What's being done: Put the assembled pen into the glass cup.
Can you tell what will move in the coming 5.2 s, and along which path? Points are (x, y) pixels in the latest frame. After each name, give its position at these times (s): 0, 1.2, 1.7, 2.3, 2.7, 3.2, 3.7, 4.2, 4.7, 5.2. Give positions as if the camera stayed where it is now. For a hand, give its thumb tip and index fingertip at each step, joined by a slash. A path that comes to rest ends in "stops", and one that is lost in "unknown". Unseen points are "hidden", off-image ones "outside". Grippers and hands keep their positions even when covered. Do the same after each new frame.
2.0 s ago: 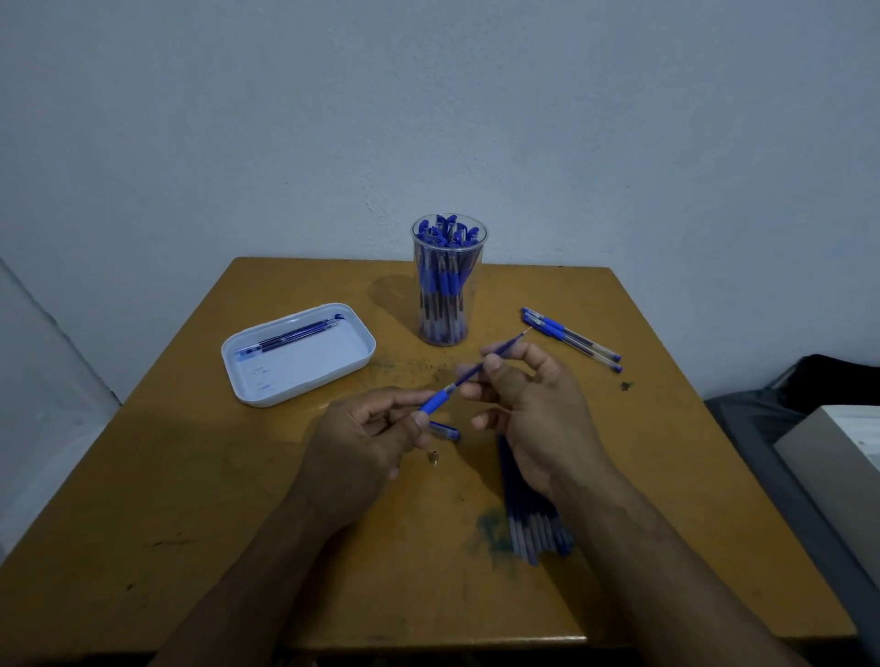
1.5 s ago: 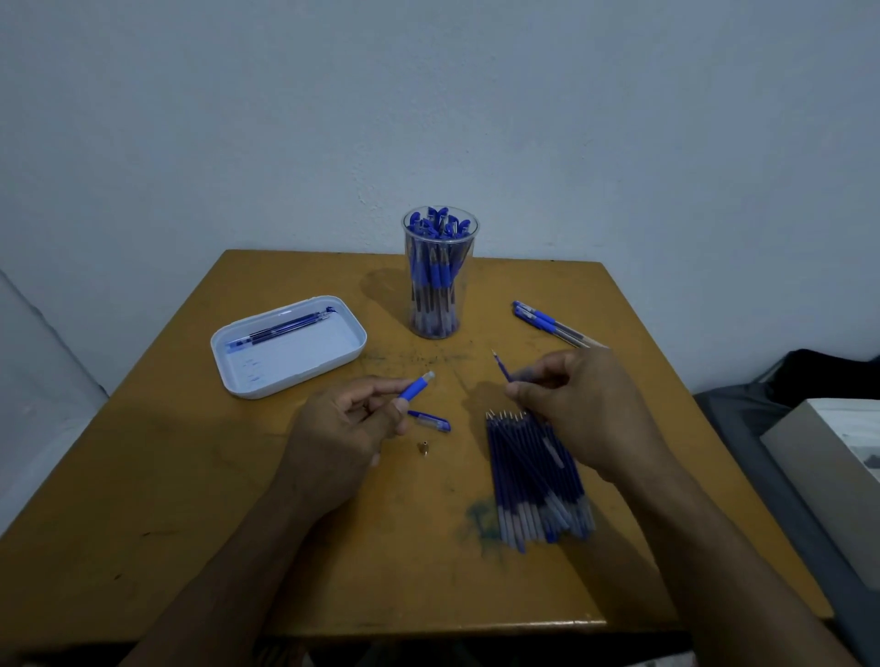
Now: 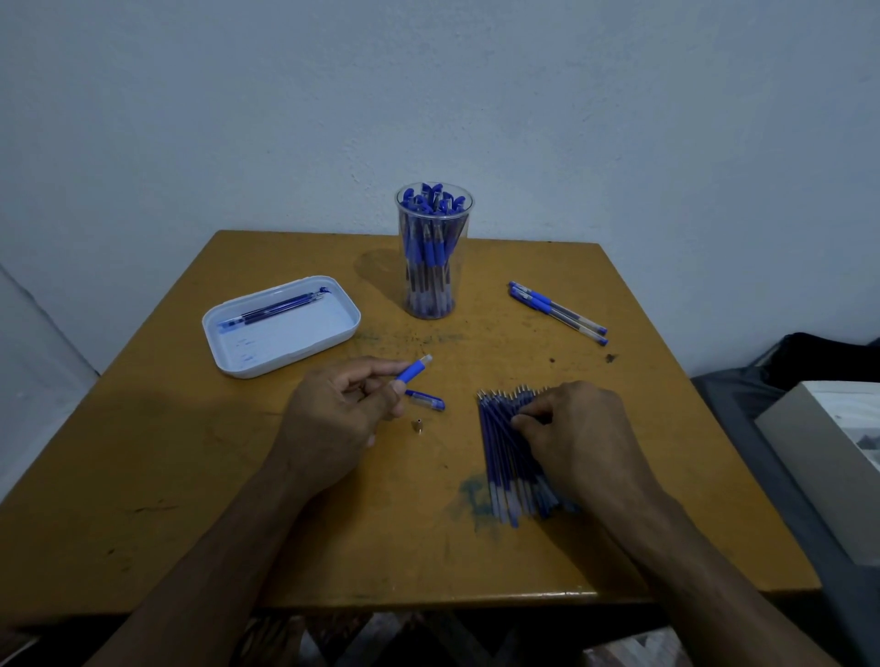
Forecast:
clear pen barrel with blue grip: (408, 374) (175, 302) (103, 300) (181, 302) (338, 327) (423, 373) (426, 374) (430, 380) (410, 358) (411, 360)
blue ink refill: (272, 308) (272, 308) (260, 309) (278, 304) (408, 314) (517, 308) (514, 313) (473, 350) (425, 341) (427, 341)
small metal pen tip: (418, 428) (418, 428) (418, 428) (418, 428) (418, 428) (418, 428) (418, 428) (418, 428) (418, 428) (450, 381)
left hand: (396, 382)/(408, 362) (170, 309)/(171, 293) (93, 307)/(94, 291) (172, 310)/(177, 295) (328, 338)/(337, 317) (411, 383)/(424, 361) (413, 387)/(428, 362) (418, 391)/(434, 366) (401, 370)/(413, 348) (401, 372)/(412, 350)
right hand: (518, 403)/(515, 407) (303, 320)/(295, 312) (264, 305)/(261, 308) (291, 308)/(269, 309) (402, 333)/(390, 330) (503, 314)/(490, 322) (497, 322)/(484, 330) (463, 351)/(458, 368) (437, 376)/(432, 376) (411, 418)/(408, 409)

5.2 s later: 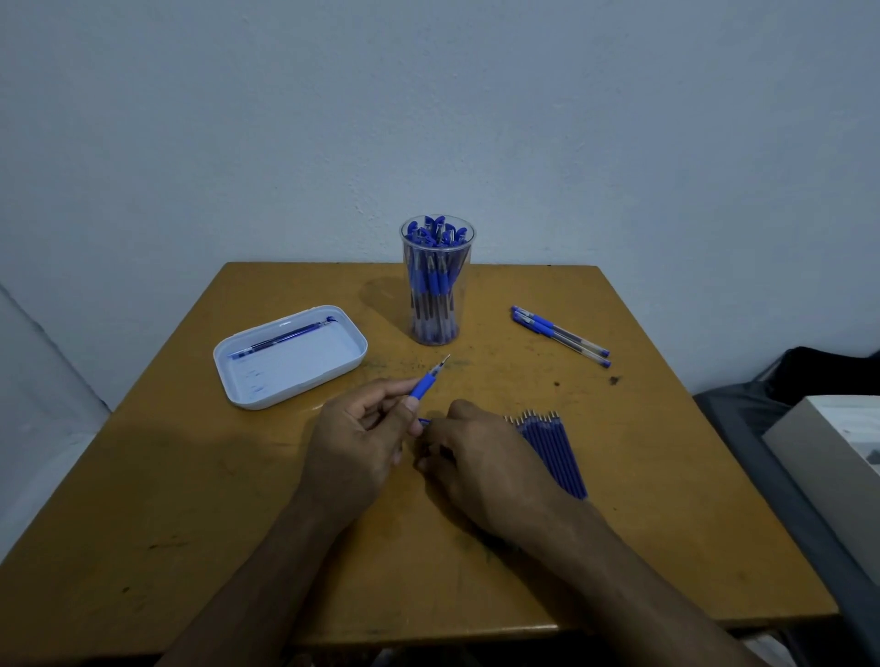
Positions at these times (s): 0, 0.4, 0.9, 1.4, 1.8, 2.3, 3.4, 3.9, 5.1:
clear pen barrel with blue grip: (419, 389) (436, 407) (442, 412) (443, 416) (443, 416) (445, 419) (389, 380) (423, 392) (437, 404)
blue ink refill: (435, 370) (457, 390) hidden hidden hidden hidden hidden hidden hidden
blue pen cap: (426, 422) (426, 422) (426, 422) (426, 422) (426, 422) (426, 422) (429, 421) (487, 358) (470, 380)
small metal pen tip: (458, 413) (484, 379) (469, 396) (467, 400) (466, 401) (469, 407) (408, 355) (448, 369) hidden
left hand: (410, 402)/(419, 379) (424, 415)/(437, 394) (429, 423)/(442, 399) (430, 426)/(444, 402) (432, 426)/(446, 402) (435, 431)/(448, 403) (383, 389)/(386, 366) (414, 404)/(420, 378) (420, 426)/(433, 394)
right hand: (421, 447)/(417, 438) (498, 371)/(489, 368) (480, 386)/(470, 386) (475, 387)/(473, 390) (472, 388)/(470, 393) (470, 392)/(472, 405) (427, 424)/(437, 420) (481, 358)/(483, 345) (468, 382)/(478, 372)

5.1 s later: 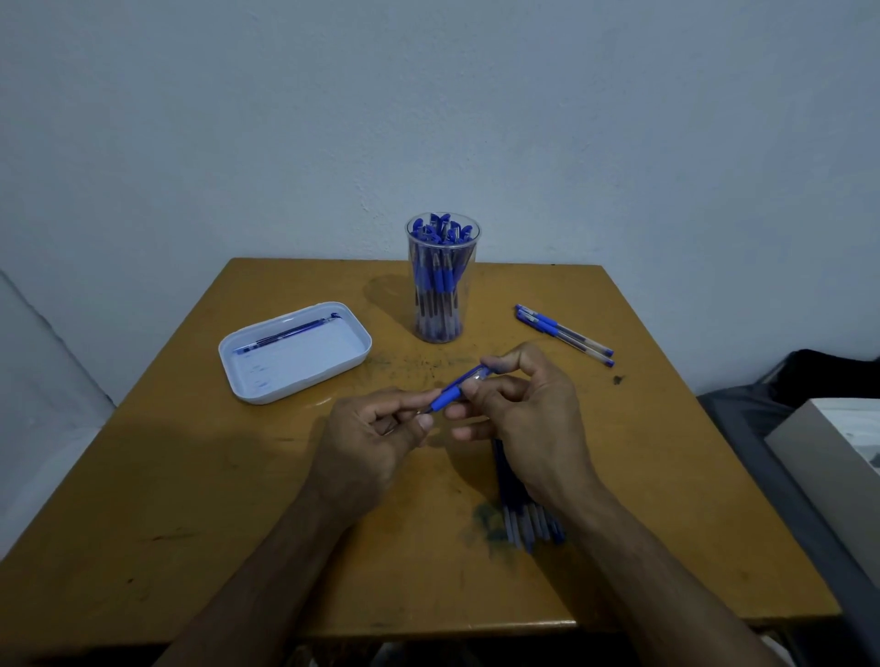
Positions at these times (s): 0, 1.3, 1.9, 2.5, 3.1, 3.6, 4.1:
clear pen barrel with blue grip: (441, 400) (471, 153) (437, 271) hidden hidden hidden hidden
blue pen cap: (474, 377) (492, 100) hidden hidden hidden hidden hidden
clear pen with blue grip: (564, 340) (564, 340) (564, 336) (564, 332) (552, 325) (451, 421) (441, 394)
blue pen cap: (527, 318) (527, 318) (526, 318) (525, 318) (517, 316) (463, 364) (468, 371)
left hand: (424, 422)/(437, 391) (448, 378)/(440, 346) (446, 377)/(439, 347) (447, 377)/(439, 349) (446, 378)/(440, 350) (436, 385)/(451, 405) (445, 398)/(452, 422)
right hand: (472, 379)/(482, 369) (494, 129)/(495, 91) (448, 223)/(452, 247) (541, 328)/(537, 316) (536, 325)/(532, 312) (447, 377)/(451, 358) (452, 379)/(450, 373)

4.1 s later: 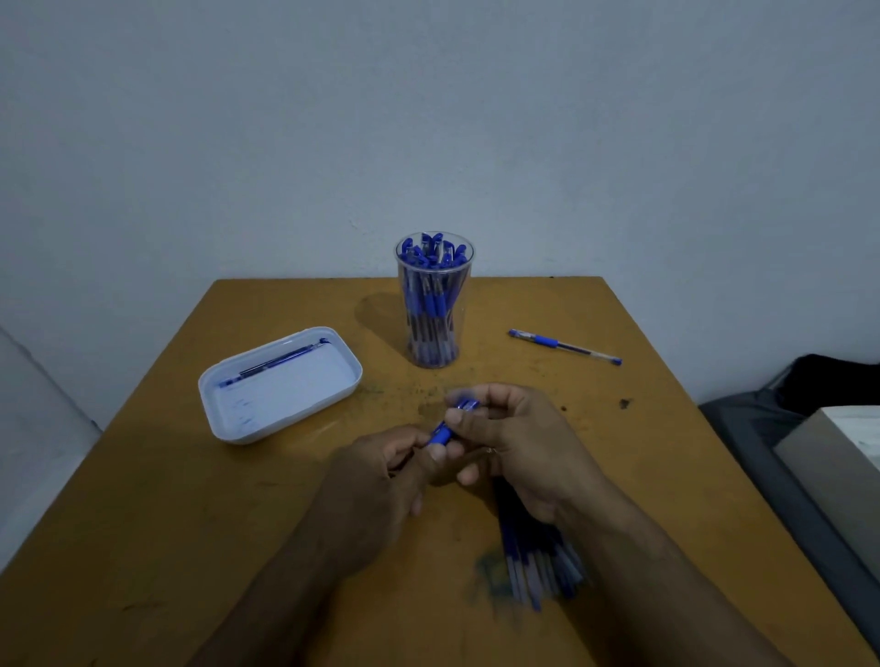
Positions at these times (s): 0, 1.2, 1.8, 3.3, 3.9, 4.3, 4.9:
clear pen with blue grip: (436, 441) (429, 442) (394, 414) (431, 449) stops
blue pen cap: (465, 408) (459, 414) (474, 407) (444, 455) stops
small metal pen tip: hidden hidden (411, 386) (460, 427) stops
left hand: (440, 441)/(449, 465) (430, 441)/(447, 461) (389, 410)/(415, 408) (426, 453)/(437, 429) stops
right hand: (448, 416)/(446, 408) (455, 412)/(452, 421) (476, 397)/(473, 397) (461, 436)/(453, 415) (460, 412)/(468, 434) (463, 414)/(468, 433) (458, 419)/(464, 427)

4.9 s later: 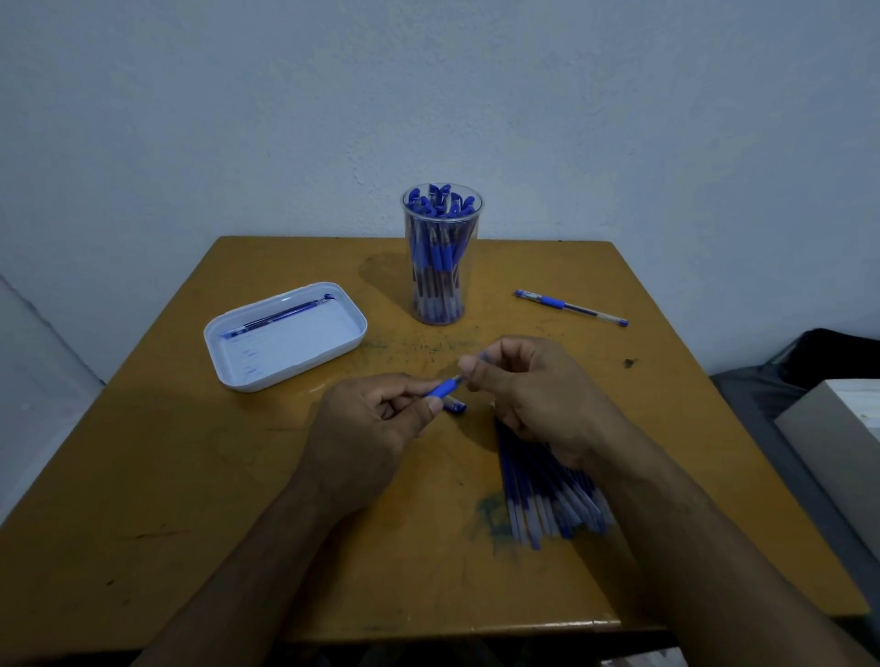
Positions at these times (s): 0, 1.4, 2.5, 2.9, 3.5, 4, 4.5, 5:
clear pen with blue grip: (439, 392) (402, 354) (427, 377) (410, 370) (413, 374) (415, 374) (416, 373) (405, 362)
small metal pen tip: (463, 374) (432, 418) stops
blue ink refill: hidden (419, 333) (462, 339) (528, 361) (559, 451) (552, 455) (552, 454) (543, 454)
left hand: (435, 400)/(445, 380) (391, 361)/(404, 361) (415, 382)/(424, 386) (402, 372)/(410, 380) (404, 376)/(411, 381) (407, 375)/(413, 380) (408, 377)/(414, 381) (396, 366)/(405, 371)
right hand: (463, 367)/(469, 377) (431, 408)/(431, 398) (458, 348)/(450, 337) (521, 329)/(508, 327) (556, 417)/(543, 413) (550, 417)/(540, 420) (553, 416)/(543, 420) (518, 402)/(518, 395)

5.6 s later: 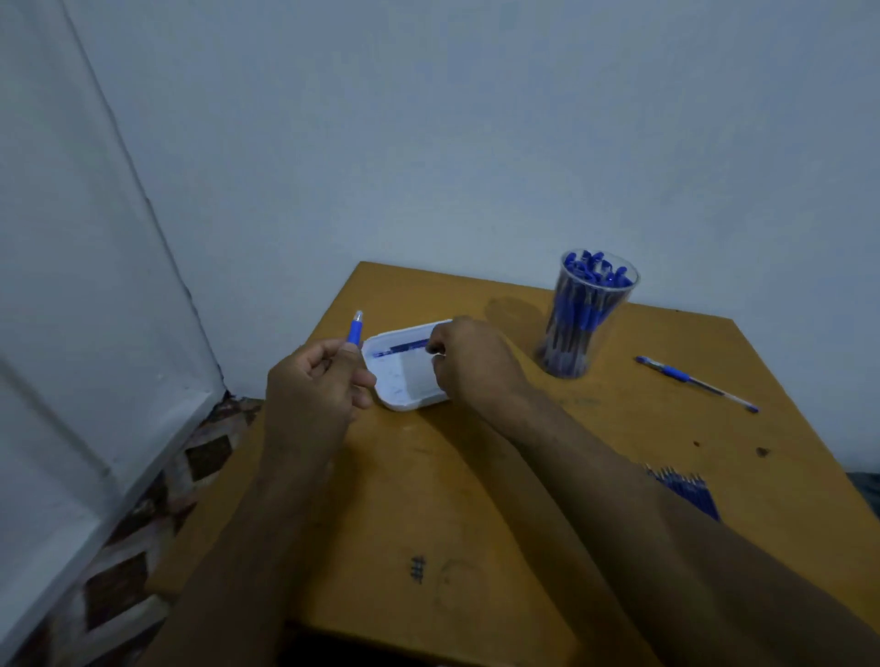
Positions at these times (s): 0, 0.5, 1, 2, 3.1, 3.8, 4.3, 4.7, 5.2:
clear pen with blue grip: (353, 334) (318, 328) (335, 331) (561, 405) (593, 431) (599, 433) (553, 395) (575, 418) (597, 438)
small metal pen tip: (569, 472) (569, 472) (569, 472) (569, 472) hidden hidden hidden (607, 423) (636, 415)
blue ink refill: (413, 345) (407, 350) (412, 349) (652, 372) (687, 381) (622, 417) (564, 373) (591, 400) (617, 423)
left hand: (348, 342)/(358, 342) (308, 334)/(315, 332) (325, 337)/(331, 334) (549, 411)/(562, 405) (581, 439)/(592, 423) (587, 439)/(601, 422) (545, 404)/(554, 397) (564, 425)/(575, 414) (585, 444)/(596, 429)
right hand: (442, 354)/(430, 340) (414, 342)/(408, 340) (415, 346)/(413, 345) (640, 376)/(638, 389) (671, 382)/(664, 400) (635, 405)/(623, 412) (573, 466)/(565, 458) (618, 426)/(610, 423) (645, 413)/(640, 411)

